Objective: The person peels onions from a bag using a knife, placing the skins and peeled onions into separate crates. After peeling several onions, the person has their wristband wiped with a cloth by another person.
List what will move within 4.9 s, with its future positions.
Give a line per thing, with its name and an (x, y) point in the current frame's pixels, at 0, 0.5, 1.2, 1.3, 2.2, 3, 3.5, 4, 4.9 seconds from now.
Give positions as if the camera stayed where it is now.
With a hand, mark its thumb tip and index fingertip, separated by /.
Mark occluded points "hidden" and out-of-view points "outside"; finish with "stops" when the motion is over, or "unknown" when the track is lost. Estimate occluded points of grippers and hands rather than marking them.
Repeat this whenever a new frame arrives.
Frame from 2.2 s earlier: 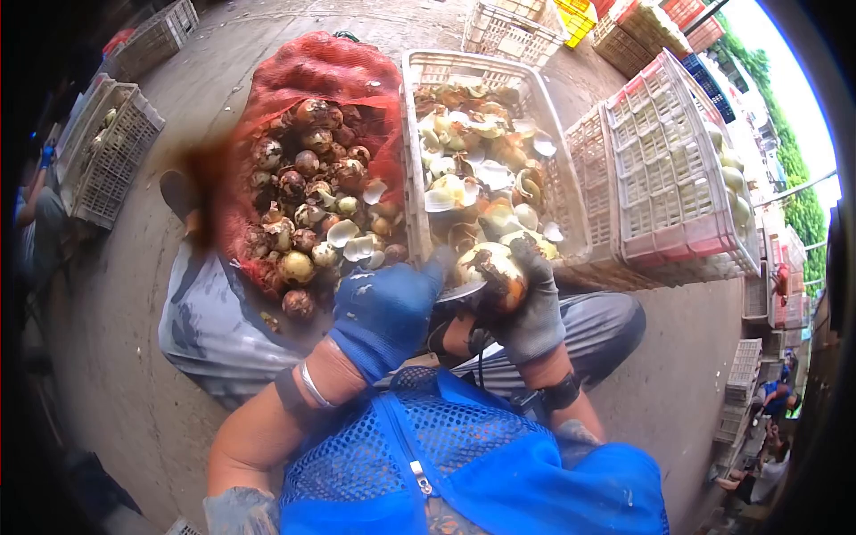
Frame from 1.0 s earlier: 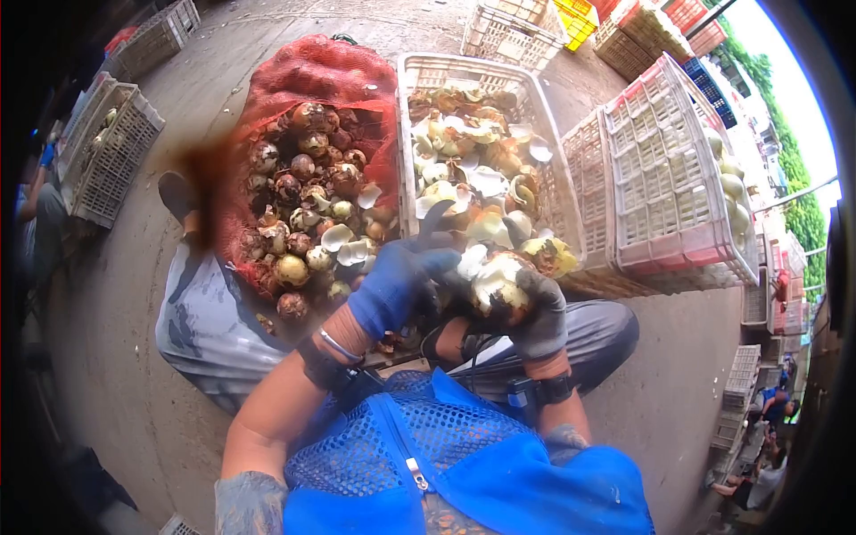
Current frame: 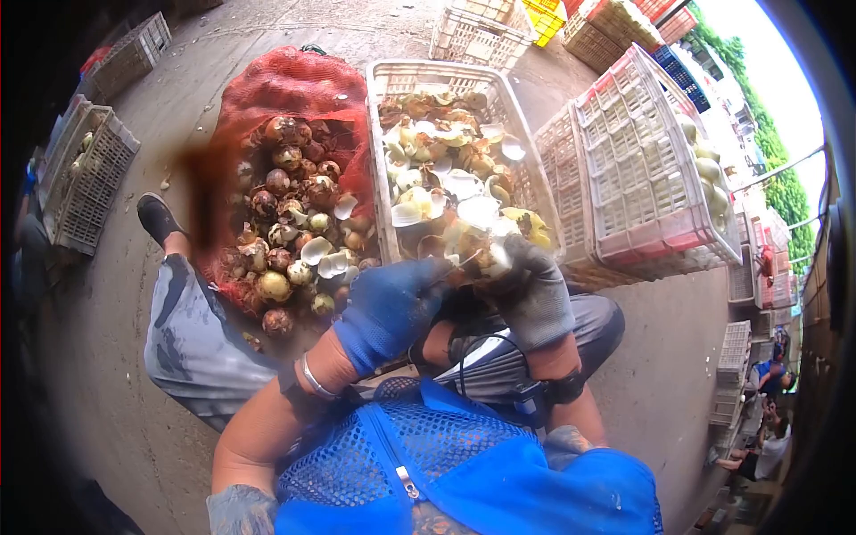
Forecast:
curved knife: (448, 272) (444, 266) hidden hidden (430, 276) (423, 208) (420, 190) (454, 265) (472, 220)
yellow-white onion: (490, 257) (493, 243) (487, 262) (490, 258) (495, 258) (487, 263) (477, 208) (469, 225) (503, 254)
left hand: (446, 288)/(453, 262) (429, 264)/(441, 226) (426, 223)/(439, 205) (416, 222)/(424, 209) (424, 233)/(439, 220) (422, 238)/(422, 228) (459, 207)/(456, 180) (428, 265)/(456, 224) (463, 259)/(485, 209)
right hand: (522, 245)/(492, 234) (523, 230)/(498, 218) (517, 252)/(485, 240) (521, 248)/(487, 236) (533, 283)/(519, 251) (504, 259)/(496, 203) (517, 231)/(500, 191) (496, 232)/(466, 216) (533, 258)/(515, 229)

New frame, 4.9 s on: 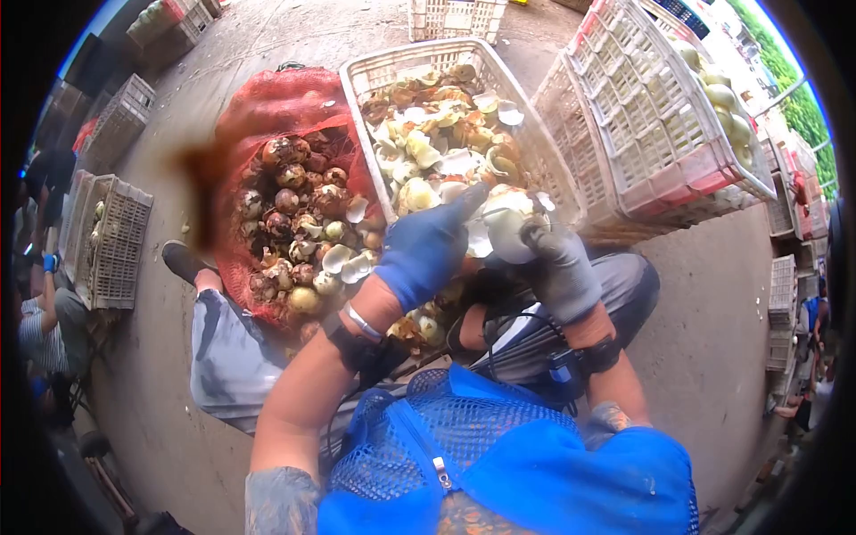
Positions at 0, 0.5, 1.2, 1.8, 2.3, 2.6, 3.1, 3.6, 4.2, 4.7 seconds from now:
curved knife: (468, 203) (443, 255) (446, 200) (442, 174) (429, 174) (426, 171) (396, 218) (360, 256) (304, 292) (189, 260)
yellow-white onion: (511, 231) (504, 220) (497, 214) (475, 231) (474, 215) (555, 196) (588, 143) hidden hidden hidden
pale onion outer layer: hidden hidden hidden (473, 174) (457, 167) (455, 169) hidden hidden hidden hidden
left hand: (468, 245)/(478, 189) (429, 217)/(439, 194) (444, 230)/(461, 197) (450, 195)/(450, 179) (444, 192)/(449, 185) (445, 191)/(450, 181) (403, 241)/(406, 225) (373, 275)/(373, 261) (316, 307)/(319, 287) (202, 260)/(213, 239)
right hand: (535, 233)/(518, 202) (519, 223)/(496, 210) (503, 237)/(507, 168) (516, 142)/(512, 136) (472, 229)/(494, 179) (574, 197)/(542, 174) (617, 150)/(586, 128) (484, 210)/(465, 202) (444, 150)/(443, 136) (240, 49)/(236, 66)

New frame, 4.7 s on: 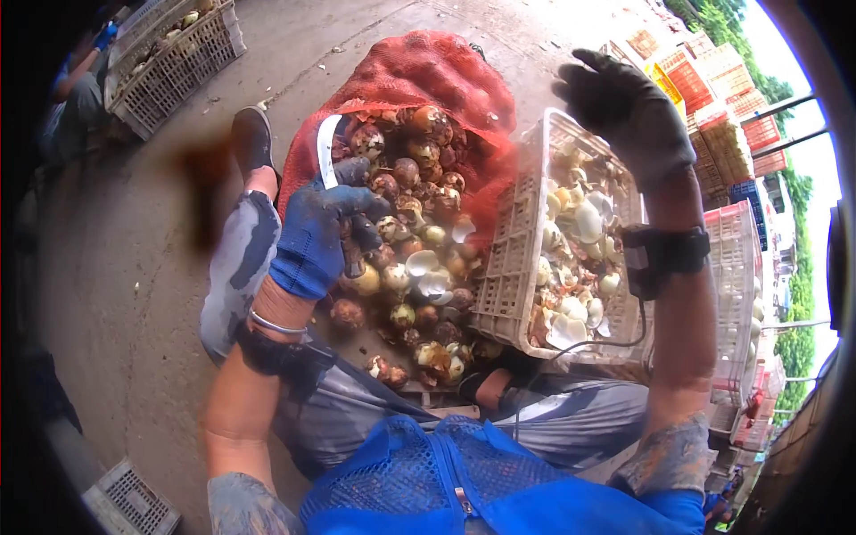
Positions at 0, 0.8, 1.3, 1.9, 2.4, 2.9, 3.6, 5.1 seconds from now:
curved knife: (329, 174) (310, 195) (316, 200) (320, 202) (333, 214) (336, 217) (347, 216) (555, 381)
red mesh onion bag: (401, 181) (395, 155) (393, 152) (380, 143) (389, 160) (396, 174) (392, 178) (439, 191)
left hand: (362, 195)/(369, 173) (346, 195)/(339, 185) (353, 198)/(342, 184) (347, 210)/(334, 181) (355, 226)/(354, 197) (356, 221)/(355, 207) (364, 220)/(363, 204) (525, 381)/(566, 350)
right hand: (604, 70)/(571, 66) (462, 131)/(481, 102) (482, 78)/(483, 78) (453, 97)/(452, 99) (450, 160)/(459, 159) (467, 172)/(479, 159) (463, 187)/(471, 169) (637, 345)/(605, 328)

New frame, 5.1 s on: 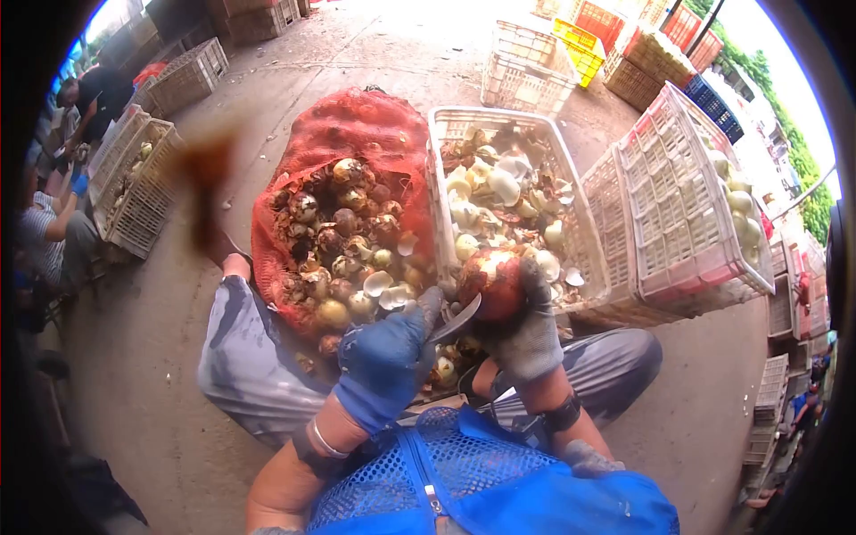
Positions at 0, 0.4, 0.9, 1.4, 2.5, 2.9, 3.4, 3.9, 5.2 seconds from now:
curved knife: (448, 325) (442, 324) (435, 325) (477, 280) (455, 262) (486, 331) (464, 337) (457, 330) (500, 245)
large red-brown onion: (492, 284) (489, 295) (480, 315) (536, 300) (528, 289) (526, 307) (506, 317) (499, 334) (520, 292)
left hand: (420, 335)/(438, 292) (423, 331)/(441, 292) (440, 321)/(448, 277) (481, 308)/(490, 283) (494, 308)/(495, 279) (470, 340)/(489, 300) (439, 336)/(458, 296) (454, 327)/(473, 283) (490, 302)/(511, 220)
right hand: (531, 262)/(495, 263) (523, 277)/(488, 259) (491, 333)/(469, 285) (577, 289)/(534, 260) (580, 312)/(530, 248) (573, 299)/(519, 265) (543, 308)/(503, 277) (524, 302)/(480, 302) (551, 281)/(518, 280)

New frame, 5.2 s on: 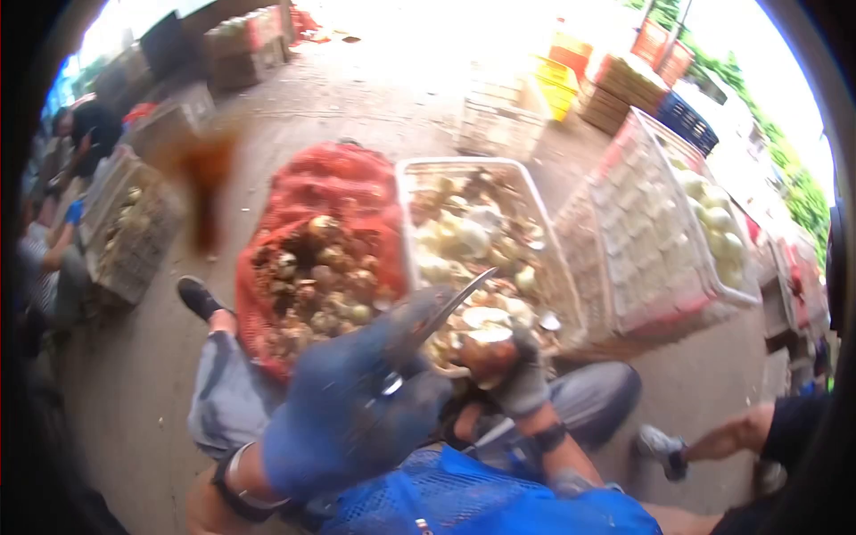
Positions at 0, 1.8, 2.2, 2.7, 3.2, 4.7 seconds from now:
curved knife: (431, 325) (417, 383) (414, 373) (416, 375) (413, 381) (357, 318)
large red-brown onion: (487, 345) (490, 351) (554, 305) (549, 295) (559, 303) (554, 317)
left hand: (425, 377)/(441, 301) (408, 391)/(423, 365) (405, 395)/(414, 367) (403, 397)/(416, 370) (403, 402)/(415, 373) (387, 353)/(385, 326)
right hand: (517, 332)/(484, 334) (534, 421)/(496, 418) (573, 452)/(555, 438) (569, 455)/(543, 443) (573, 461)/(561, 443) (574, 434)/(586, 423)

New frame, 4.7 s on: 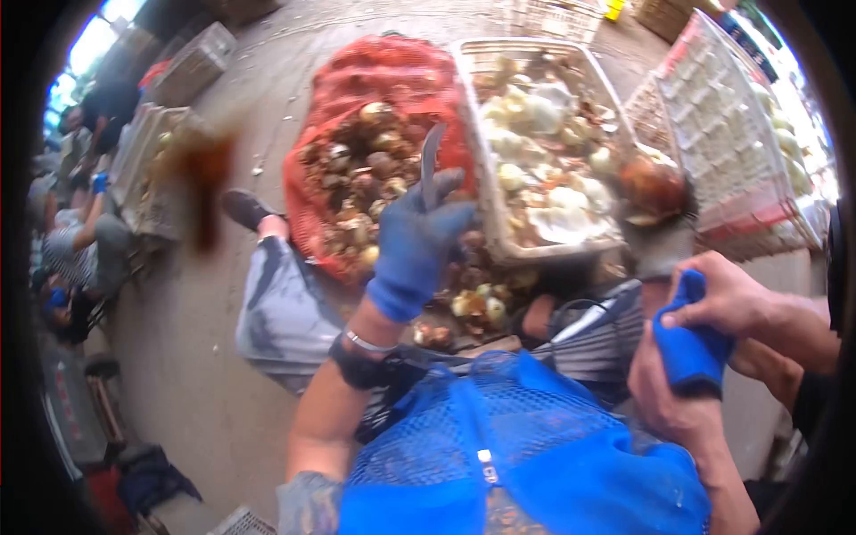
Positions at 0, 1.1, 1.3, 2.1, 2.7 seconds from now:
curved knife: (429, 181) (324, 164) (323, 158) (326, 137) (333, 135)
large red-brown onion: (650, 186) (607, 196) (594, 199) (577, 219) (579, 223)
left hand: (467, 218)/(461, 191) (351, 136)/(369, 127) (348, 132)/(366, 123) (347, 110)/(374, 113) (360, 111)/(377, 113)
right hand: (671, 326)/(680, 316) (597, 232)/(577, 227) (481, 268)/(466, 260) (436, 353)/(400, 331) (467, 348)/(437, 333)

